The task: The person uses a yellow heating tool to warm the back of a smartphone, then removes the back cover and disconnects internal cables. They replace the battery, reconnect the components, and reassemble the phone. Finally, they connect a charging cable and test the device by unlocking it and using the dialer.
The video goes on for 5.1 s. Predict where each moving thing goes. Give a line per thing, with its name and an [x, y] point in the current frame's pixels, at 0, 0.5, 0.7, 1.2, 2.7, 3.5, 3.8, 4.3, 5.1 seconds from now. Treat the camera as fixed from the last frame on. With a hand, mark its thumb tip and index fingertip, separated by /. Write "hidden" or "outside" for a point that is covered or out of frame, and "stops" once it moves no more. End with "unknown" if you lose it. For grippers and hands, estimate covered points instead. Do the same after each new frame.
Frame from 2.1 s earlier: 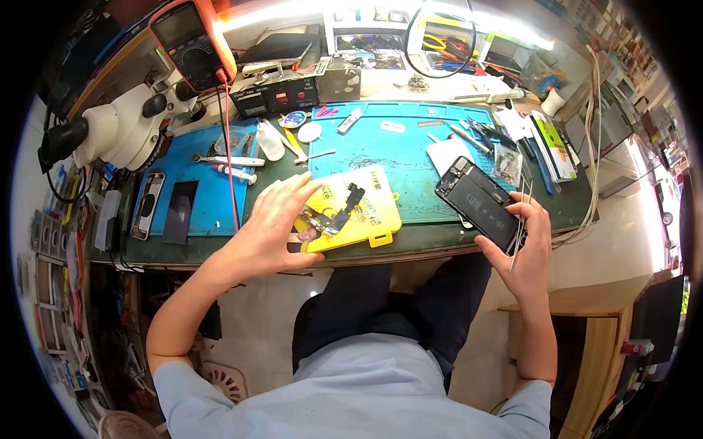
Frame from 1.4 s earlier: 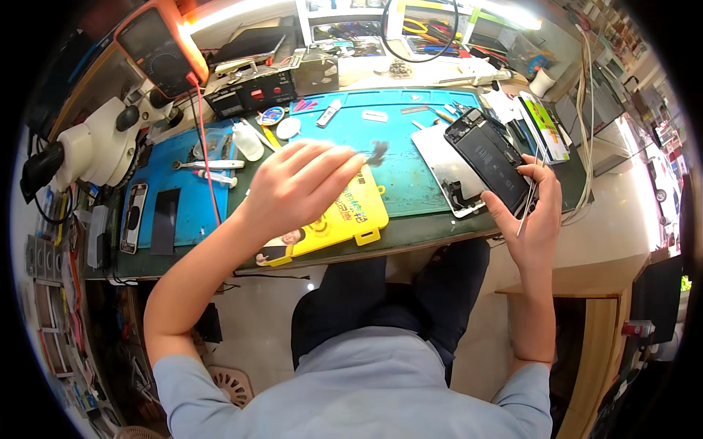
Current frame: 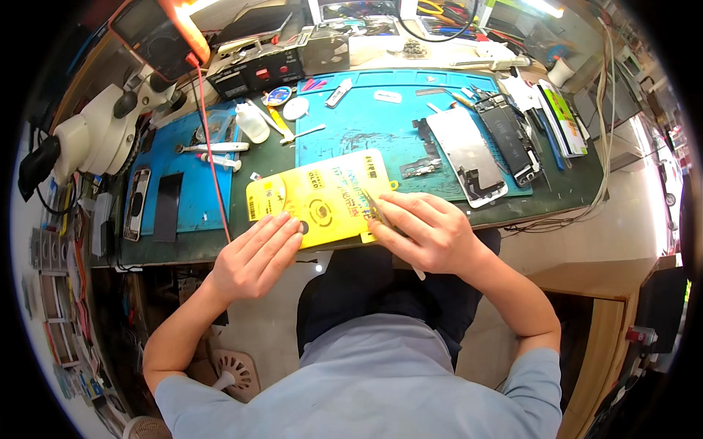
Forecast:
yellow plastic hinged case: [321, 202] [313, 201] [306, 201] [314, 191] [311, 188] [306, 186] stops
black phone body with battery: [509, 138] [506, 132] [509, 129] [476, 180] [307, 228] stops
metal tweezers: [393, 233] [532, 157] [537, 155] hidden [450, 183] [383, 207] [367, 208] [358, 206] [374, 200]
black flex cable assembly: [424, 155] [424, 155] [424, 155] [424, 155] [422, 151] [330, 214] [320, 213] [323, 217] [326, 205]
left hand: [294, 250]/[293, 231] [225, 158]/[218, 134] [228, 151]/[228, 136] [229, 165]/[221, 144] [236, 167]/[234, 162] [239, 167]/[237, 162] stops
right hand: [383, 235]/[377, 220] [508, 160]/[531, 134] [516, 156]/[534, 128] [490, 233]/[517, 158] [444, 168]/[433, 160] [367, 224]/[353, 207] [358, 234]/[343, 205] [354, 221]/[338, 197] [359, 203]/[353, 186]

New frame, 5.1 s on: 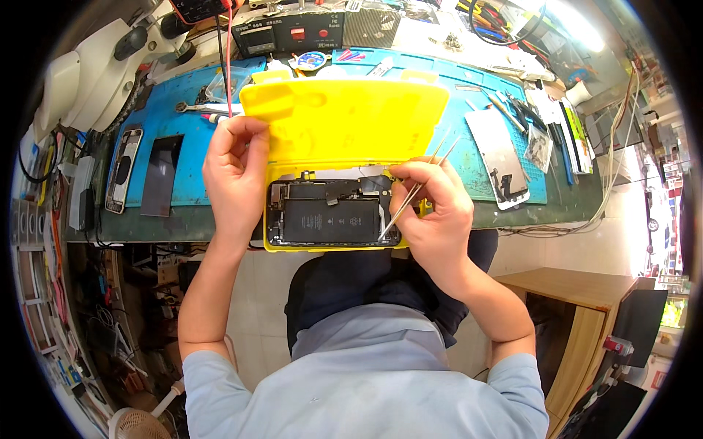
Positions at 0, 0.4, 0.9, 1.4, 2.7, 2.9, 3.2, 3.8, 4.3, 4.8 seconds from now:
metal tweezers: [415, 190] [432, 215] [456, 164] [440, 155] [428, 150] [429, 149] [436, 163] [443, 183] [436, 162] [434, 150]
glossy black rectangular sheet: [161, 176] [161, 176] [161, 176] [160, 172] [337, 211] [338, 210] [331, 211] [339, 213] [250, 214] [322, 217]
left hand: [266, 133]/[263, 125] [266, 136]/[266, 130] [187, 164]/[149, 146] [167, 190]/[137, 154] [308, 247]/[334, 168] [306, 241]/[331, 168] [275, 203]/[289, 157] [307, 221]/[319, 179] [228, 240]/[223, 218] [305, 241]/[299, 238]
right hand: [397, 191]/[397, 172] [428, 190]/[430, 173] [435, 133]/[441, 119] [424, 126]/[432, 110] [417, 120]/[419, 103] [417, 120]/[419, 103] [419, 133]/[427, 118] [420, 149]/[430, 132] [416, 132]/[423, 113] [416, 123]/[420, 102]

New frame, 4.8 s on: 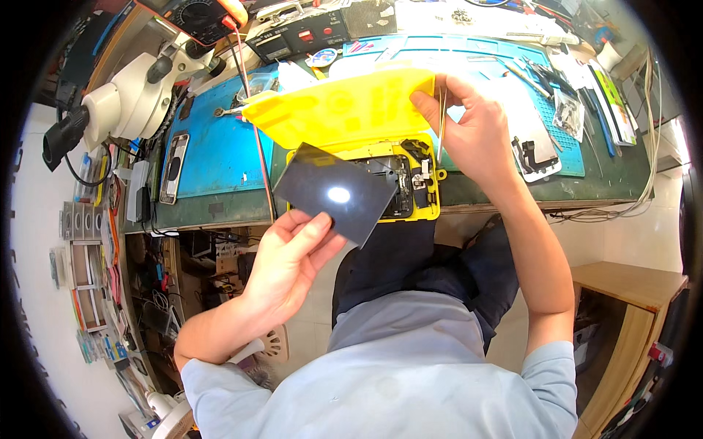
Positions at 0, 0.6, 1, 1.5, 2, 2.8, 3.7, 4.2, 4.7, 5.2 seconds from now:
yellow plastic hinged case: [354, 143] [353, 144] [354, 145] [358, 142] [358, 176] [362, 181] [351, 190] [202, 190] [204, 171] [204, 171]
metal tweezers: [442, 123] [441, 121] [443, 122] [441, 123] [457, 182] [432, 220] [280, 183] [230, 173] [227, 187] [568, 182]
glossy black rectangular sheet: [335, 194] [362, 185] [366, 186] [361, 184] [356, 197] hidden hidden hidden hidden hidden
phone housing with round black coil: [175, 168] [175, 168] [175, 168] [175, 168] [175, 168] [175, 168] [175, 168] [175, 168] [176, 165] [159, 179]
left hand: [320, 217]/[318, 216] [349, 243]/[361, 224] [335, 212]/[354, 148] [329, 217]/[342, 149] [276, 230]/[266, 216] [307, 221]/[316, 213] [309, 242]/[313, 245] [204, 235]/[194, 228] [184, 186]/[163, 172] [160, 194]/[143, 179]
right hand: [414, 97]/[422, 78] [412, 97]/[419, 78] [414, 100]/[421, 81] [412, 97]/[419, 79] [437, 158]/[426, 138] [426, 226]/[420, 212] [421, 210]/[414, 204] [249, 168]/[227, 159] [245, 189]/[233, 171] [542, 170]/[552, 150]

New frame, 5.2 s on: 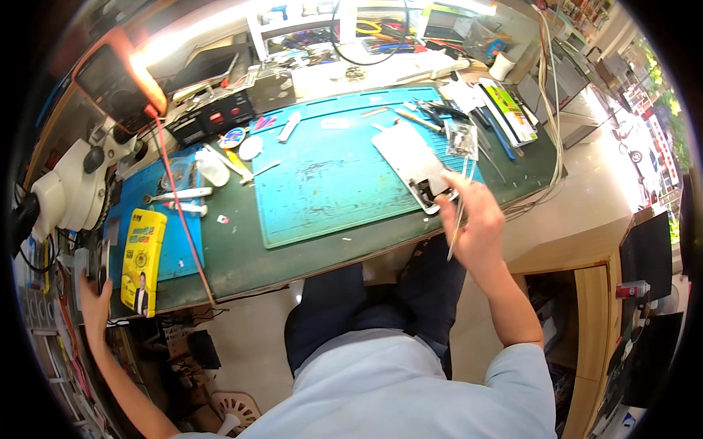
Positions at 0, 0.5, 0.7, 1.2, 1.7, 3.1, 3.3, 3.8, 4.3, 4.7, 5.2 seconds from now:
metal tweezers: [460, 209] [493, 157] [480, 138] stops
phone housing with round black coil: [101, 267] [319, 218] [346, 197] [358, 203] stops
white phone screen with metal backing: [413, 165] [413, 165] [413, 165] [413, 170] [416, 163] [338, 122] [342, 120] [346, 120] [345, 116] [353, 131] [353, 131]
left hand: [104, 282]/[86, 267] [294, 255]/[292, 176] [332, 229]/[335, 156] [282, 218]/[273, 161] [308, 244]/[304, 175] [341, 145]/[344, 146] [349, 145]/[349, 148] [354, 145]/[349, 143] [350, 146]/[350, 145] [351, 149]/[362, 166] [362, 164]/[360, 140]
right hand: [442, 200]/[447, 180] [497, 148]/[487, 131] [474, 156]/[474, 144] [439, 178]/[451, 173] [438, 161]/[443, 163] [368, 138]/[359, 102] [371, 140]/[363, 104] [369, 141]/[366, 96] [379, 150]/[371, 100] [384, 144]/[373, 112] [391, 131]/[368, 126]

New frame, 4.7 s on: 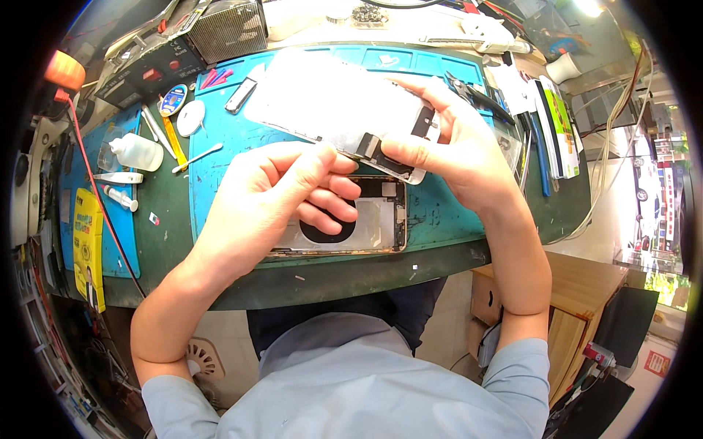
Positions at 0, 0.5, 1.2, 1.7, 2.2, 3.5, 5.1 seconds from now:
white phone screen with metal backing: [338, 113] [337, 117] [335, 114] [338, 116] [338, 118] [315, 130] [309, 118]
left hand: [327, 148]/[344, 168] [340, 176]/[345, 132] [329, 169]/[346, 132] [326, 166]/[343, 139] [330, 167]/[344, 132] [311, 220]/[327, 184] [315, 222]/[328, 177]
right hand: [384, 148]/[382, 82] [401, 134]/[368, 104] [395, 130]/[364, 104] [394, 128]/[365, 105] [387, 130]/[360, 108] [385, 165]/[373, 96] [379, 144]/[366, 95]

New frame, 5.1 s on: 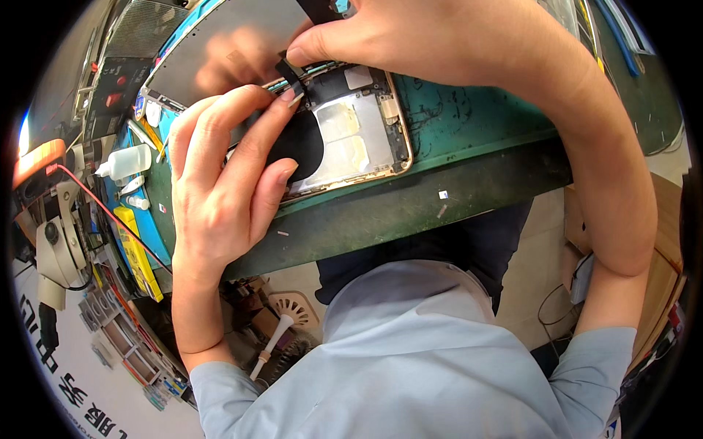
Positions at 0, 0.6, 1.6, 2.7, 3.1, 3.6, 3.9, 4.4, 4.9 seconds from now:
white phone screen with metal backing: [244, 46] [243, 48] [240, 60] [233, 67] [241, 54] stops
left hand: [291, 159]/[285, 98] [287, 159]/[289, 102] [278, 147]/[289, 105] [273, 153]/[272, 88] [277, 160]/[280, 101] [273, 161]/[275, 110] [270, 165]/[279, 114] [280, 160]/[276, 101] [265, 154]/[257, 85]
right hand: [307, 26]/outside [320, 28]/outside [315, 51]/outside [316, 51]/[229, 12] [309, 47]/[236, 1] [309, 41]/outside [307, 34]/outside [302, 30]/outside [303, 35]/[275, 3]

